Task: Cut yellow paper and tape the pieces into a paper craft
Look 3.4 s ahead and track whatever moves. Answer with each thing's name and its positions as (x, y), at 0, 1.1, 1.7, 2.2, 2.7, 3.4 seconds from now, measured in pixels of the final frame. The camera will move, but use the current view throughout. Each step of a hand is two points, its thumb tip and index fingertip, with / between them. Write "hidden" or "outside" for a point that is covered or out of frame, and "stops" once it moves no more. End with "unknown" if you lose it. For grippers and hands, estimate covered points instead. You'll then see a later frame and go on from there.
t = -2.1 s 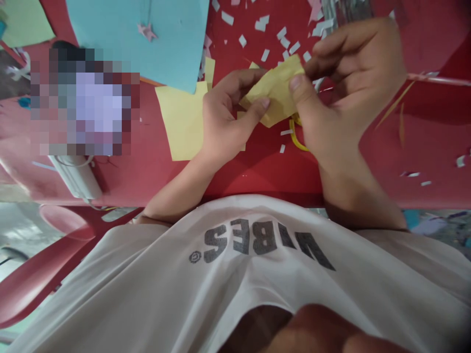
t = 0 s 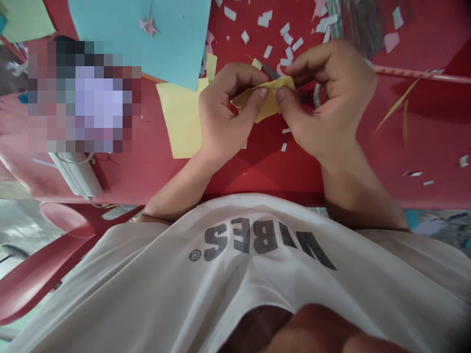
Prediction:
small folded yellow paper piece: (269, 100) (279, 110) (275, 132) (274, 125) (270, 129) (272, 135)
left hand: (266, 101)/(262, 88) (273, 111)/(277, 98) (270, 124)/(273, 112) (277, 119)/(289, 108) (272, 124)/(271, 112) (271, 132)/(270, 125)
right hand: (275, 100)/(284, 76) (283, 100)/(275, 93) (280, 120)/(277, 121) (286, 111)/(284, 113) (276, 122)/(280, 119) (283, 130)/(277, 127)

